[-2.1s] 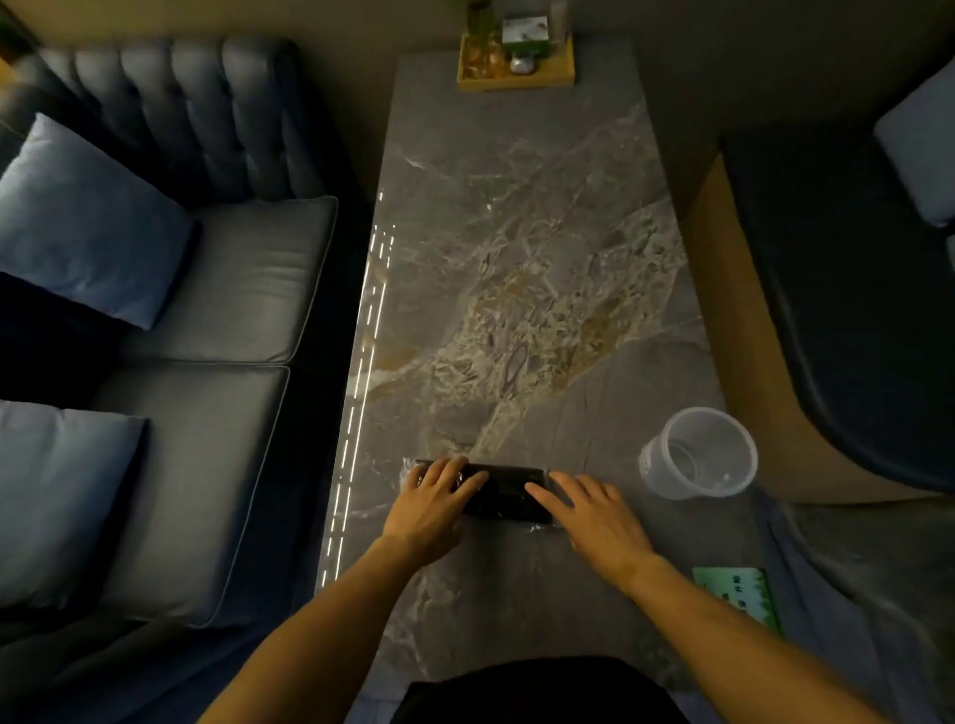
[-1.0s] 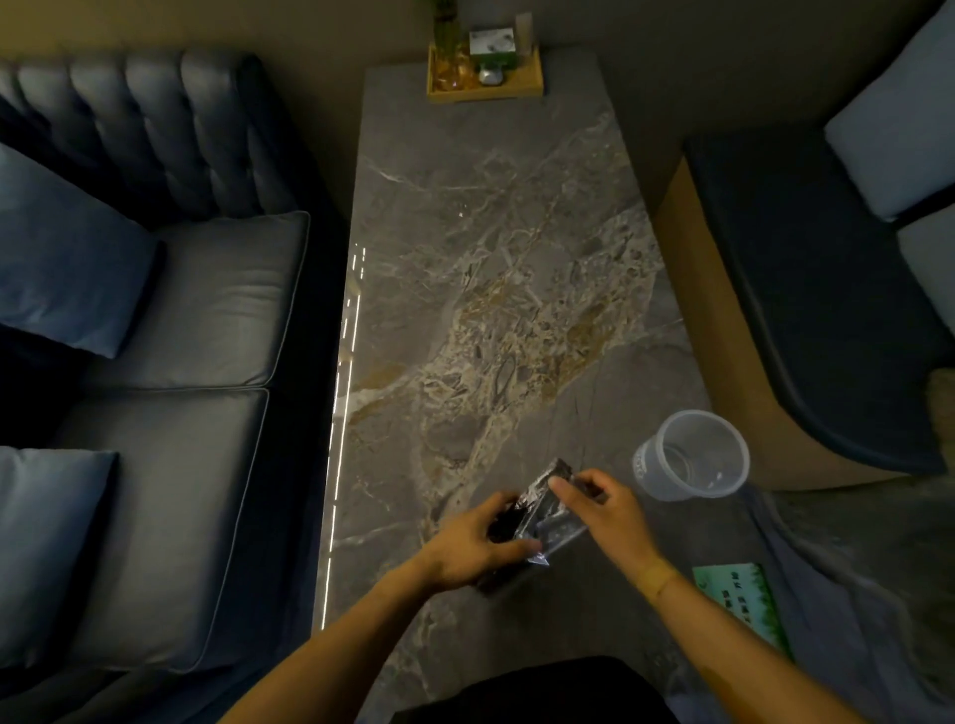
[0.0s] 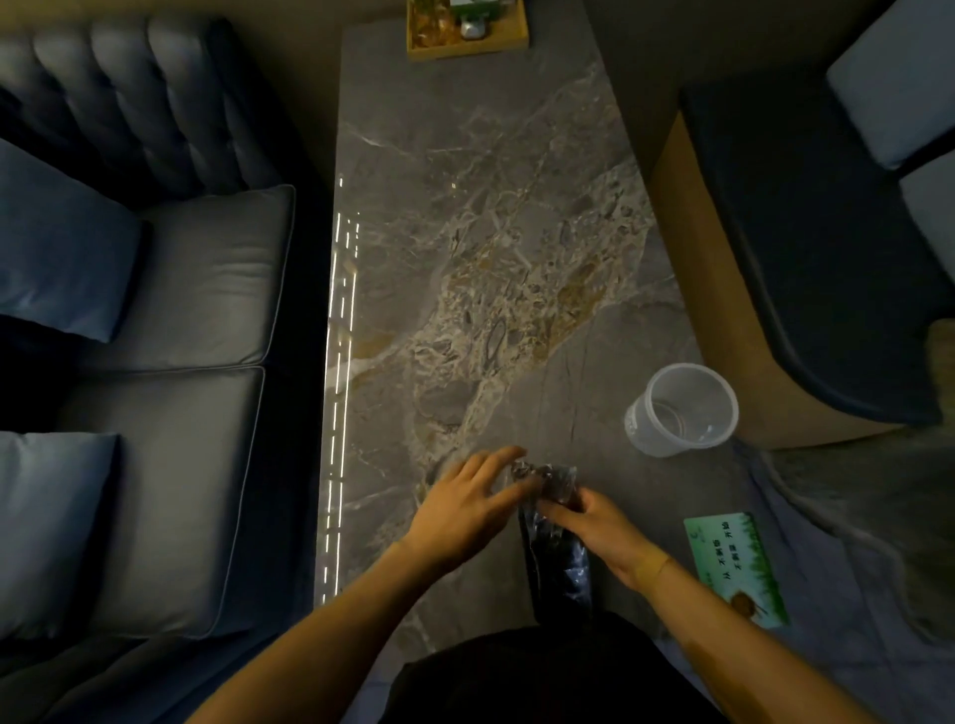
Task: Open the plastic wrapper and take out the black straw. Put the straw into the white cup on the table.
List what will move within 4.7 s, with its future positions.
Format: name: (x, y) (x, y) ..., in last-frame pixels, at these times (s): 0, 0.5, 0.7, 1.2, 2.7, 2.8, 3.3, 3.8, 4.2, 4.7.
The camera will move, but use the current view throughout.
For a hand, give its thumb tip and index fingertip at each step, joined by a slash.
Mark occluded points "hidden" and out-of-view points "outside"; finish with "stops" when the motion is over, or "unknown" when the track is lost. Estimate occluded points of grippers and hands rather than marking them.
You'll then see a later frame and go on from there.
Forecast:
bundle of black straws: (555, 555) (555, 557) (555, 555) (555, 562) (524, 519) (524, 518) (506, 466) (510, 451) (552, 474) (583, 476)
clear plastic wrapper: (555, 537) (555, 540) (555, 536) (555, 542) (539, 512) (539, 512) (522, 468) (520, 471) (521, 479) (563, 474)
left hand: (506, 505)/(534, 469) (518, 452)/(524, 456) (513, 435)/(524, 438) (518, 460)/(521, 461) (484, 426)/(483, 421) (483, 425)/(482, 419) (473, 400)/(474, 397) (499, 391)/(494, 362) (542, 518)/(503, 434) (520, 521)/(513, 526)
right hand: (535, 512)/(532, 489) (530, 529)/(528, 501) (532, 504)/(527, 499) (528, 511)/(529, 491) (580, 440)/(567, 438) (579, 442)/(567, 438) (575, 431)/(567, 422) (552, 463)/(554, 430) (561, 426)/(570, 400) (606, 384)/(621, 395)

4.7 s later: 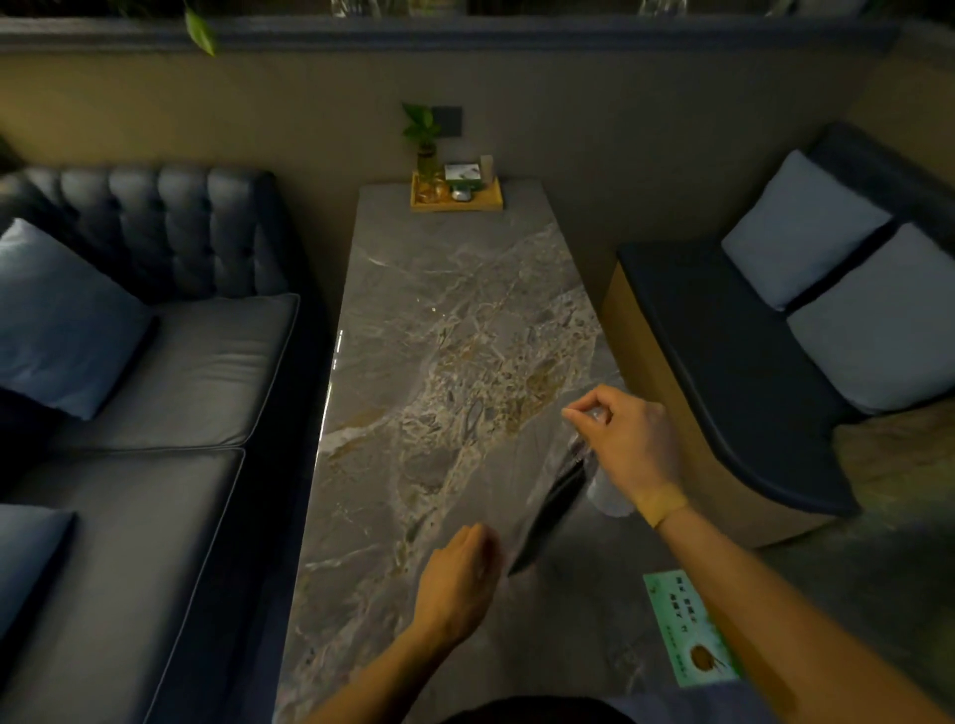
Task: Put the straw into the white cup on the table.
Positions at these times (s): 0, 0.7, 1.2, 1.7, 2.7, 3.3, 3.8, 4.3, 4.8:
bundle of black straws: (551, 511) (517, 473) (515, 444) (517, 428) (556, 419) (588, 421) (631, 448) stops
clear plastic wrapper: (534, 493) (520, 452) (532, 418) (550, 411) (577, 391) (598, 377) (607, 361) (584, 333) (485, 348)
left hand: (497, 551)/(491, 557) (420, 482)/(421, 481) (433, 415)/(436, 407) (463, 375)/(471, 367) (548, 322)/(553, 314) (608, 294)/(612, 289) (664, 275)/(670, 273) (589, 236)/(597, 230) (366, 295)/(366, 285)
right hand: (564, 411)/(575, 420) (638, 392)/(630, 396) (664, 402)/(657, 390) (681, 411)/(673, 407) (690, 440)/(681, 435) (701, 447)/(690, 441) (696, 454)/(694, 449) (686, 425)/(683, 420) (619, 363)/(627, 381)

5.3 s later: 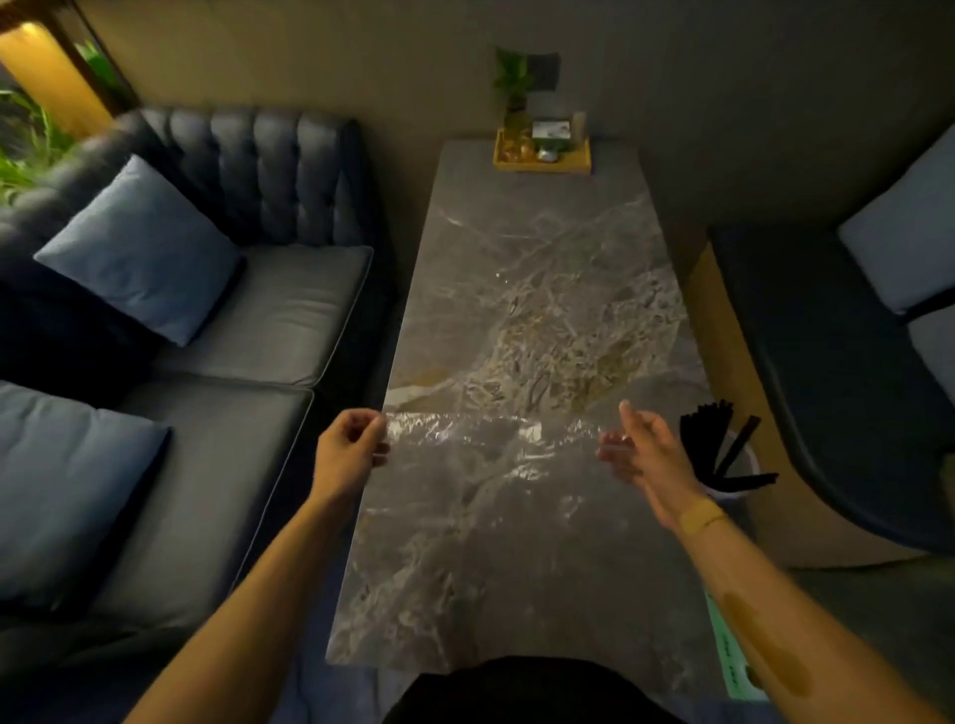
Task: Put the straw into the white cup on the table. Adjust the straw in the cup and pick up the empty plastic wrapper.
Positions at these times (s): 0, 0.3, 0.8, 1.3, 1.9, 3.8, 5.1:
bundle of black straws: (713, 445) (713, 445) (713, 445) (713, 445) (713, 445) (746, 448) (703, 462)
clear plastic wrapper: (500, 470) (494, 544) (491, 577) stops
left hand: (382, 427)/(385, 428) (392, 482)/(393, 487) (397, 515)/(398, 523) (411, 514)/(404, 500) (546, 541)/(549, 518) (796, 475)/(754, 403) (759, 469)/(726, 415)
right hand: (618, 411)/(613, 425) (582, 514)/(583, 510) (590, 541)/(586, 537) (594, 535)/(605, 518) (705, 576)/(707, 565) unknown

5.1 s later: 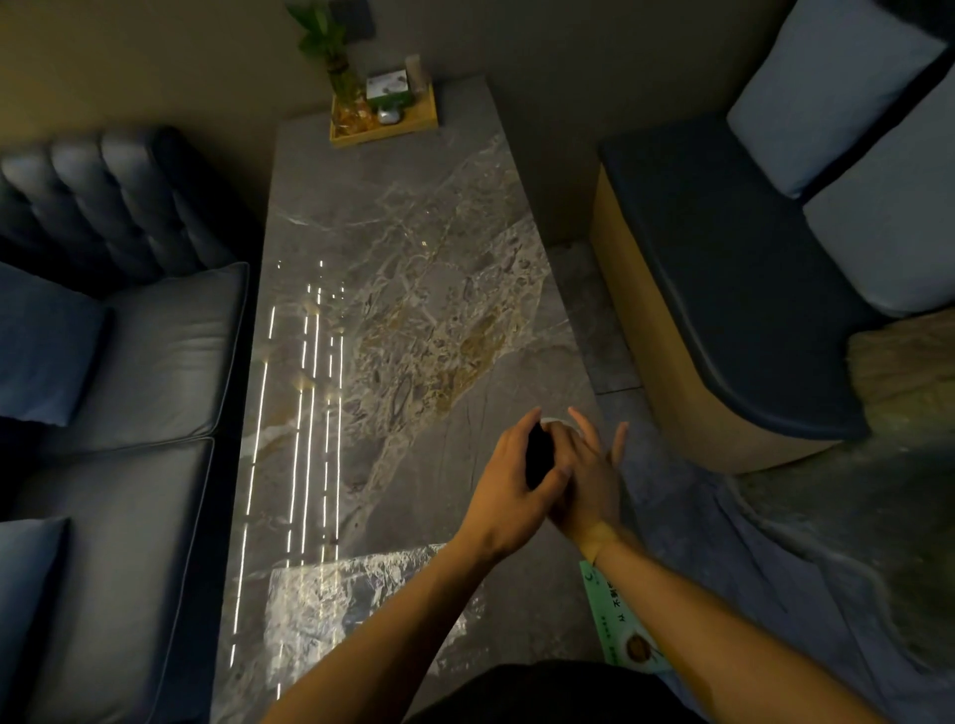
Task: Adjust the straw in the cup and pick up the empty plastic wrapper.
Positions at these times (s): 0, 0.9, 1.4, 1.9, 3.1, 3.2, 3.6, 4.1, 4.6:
bundle of black straws: (539, 455) (517, 450) (530, 454) stops
clear plastic wrapper: (366, 608) (366, 608) (366, 608) (366, 608) (366, 608) (361, 640) (364, 647) (354, 625) (448, 627)
left hand: (569, 465)/(539, 407) (543, 478)/(501, 398) (525, 529)/(475, 440) (405, 601)/(405, 550) (290, 612)/(292, 567) (292, 611)/(291, 573) (292, 616)/(293, 581) (364, 566)/(361, 568) (424, 567)/(419, 571)
right hand: (536, 471)/(543, 437) (522, 487)/(532, 424) (553, 512)/(596, 426) (602, 553)/(600, 523) (449, 595)/(470, 561) (447, 591)/(462, 575) (443, 585)/(435, 578) (413, 571)/(419, 553) (496, 668)/(514, 640)

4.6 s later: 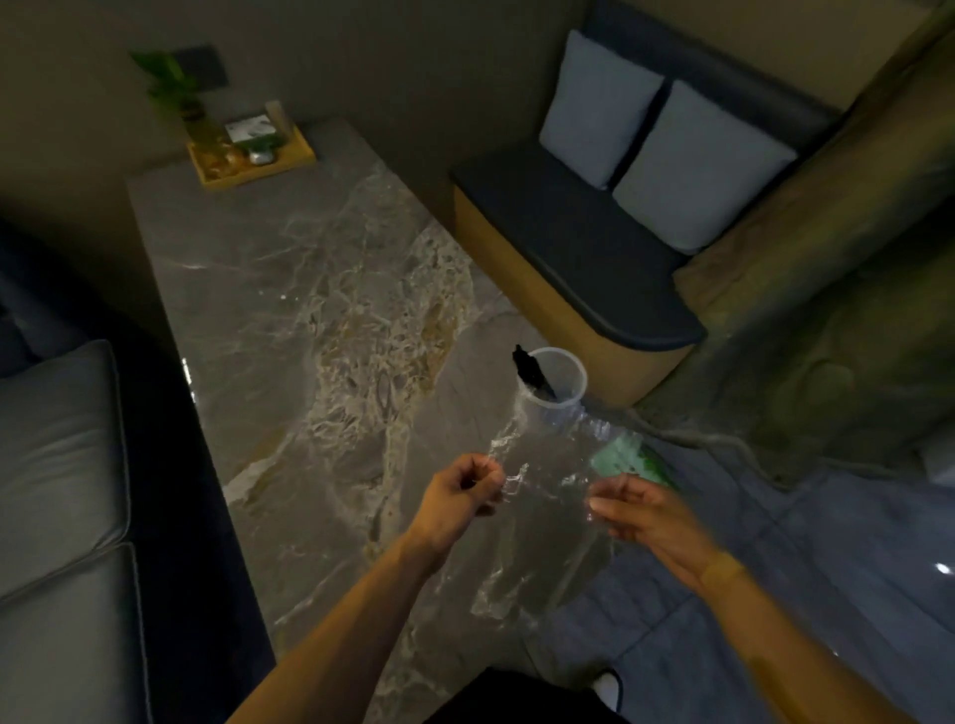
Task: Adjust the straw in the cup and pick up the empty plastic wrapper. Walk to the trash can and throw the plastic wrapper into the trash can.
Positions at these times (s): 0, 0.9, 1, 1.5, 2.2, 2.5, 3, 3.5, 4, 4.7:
clear plastic wrapper: (540, 508) outside outside outside outside outside outside outside outside outside
left hand: (499, 477)/(498, 478) (889, 556)/(909, 552) (938, 569)/outside outside outside outside outside outside outside outside
right hand: (593, 507)/(590, 495) outside outside outside outside outside outside outside outside outside

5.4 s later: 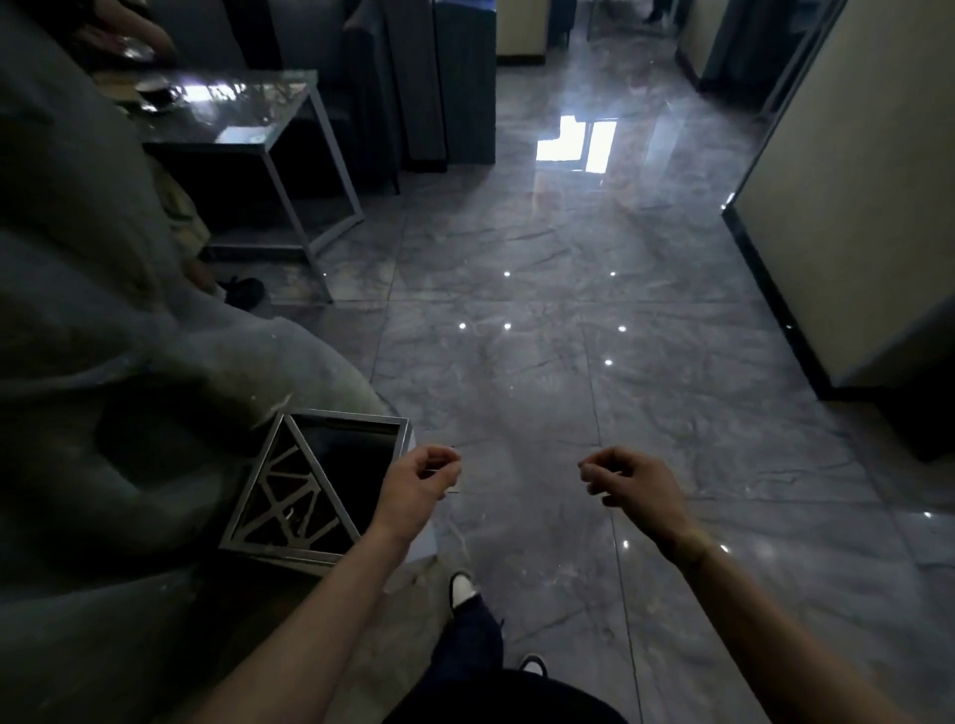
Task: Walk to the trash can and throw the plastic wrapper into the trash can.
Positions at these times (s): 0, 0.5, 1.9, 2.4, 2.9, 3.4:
clear plastic wrapper: (518, 490) (449, 392) (337, 432) (361, 455) (380, 461) (405, 476)
left hand: (458, 468)/(459, 460) (396, 392)/(394, 385) (332, 477)/(328, 471) (359, 493)/(355, 494) (362, 497)/(362, 501) (386, 513)/(368, 510)
right hand: (585, 467)/(582, 471) (497, 360)/(494, 362) (344, 386)/(345, 390) (364, 410)/(360, 421) (375, 418)/(373, 431) (395, 434)/(381, 445)

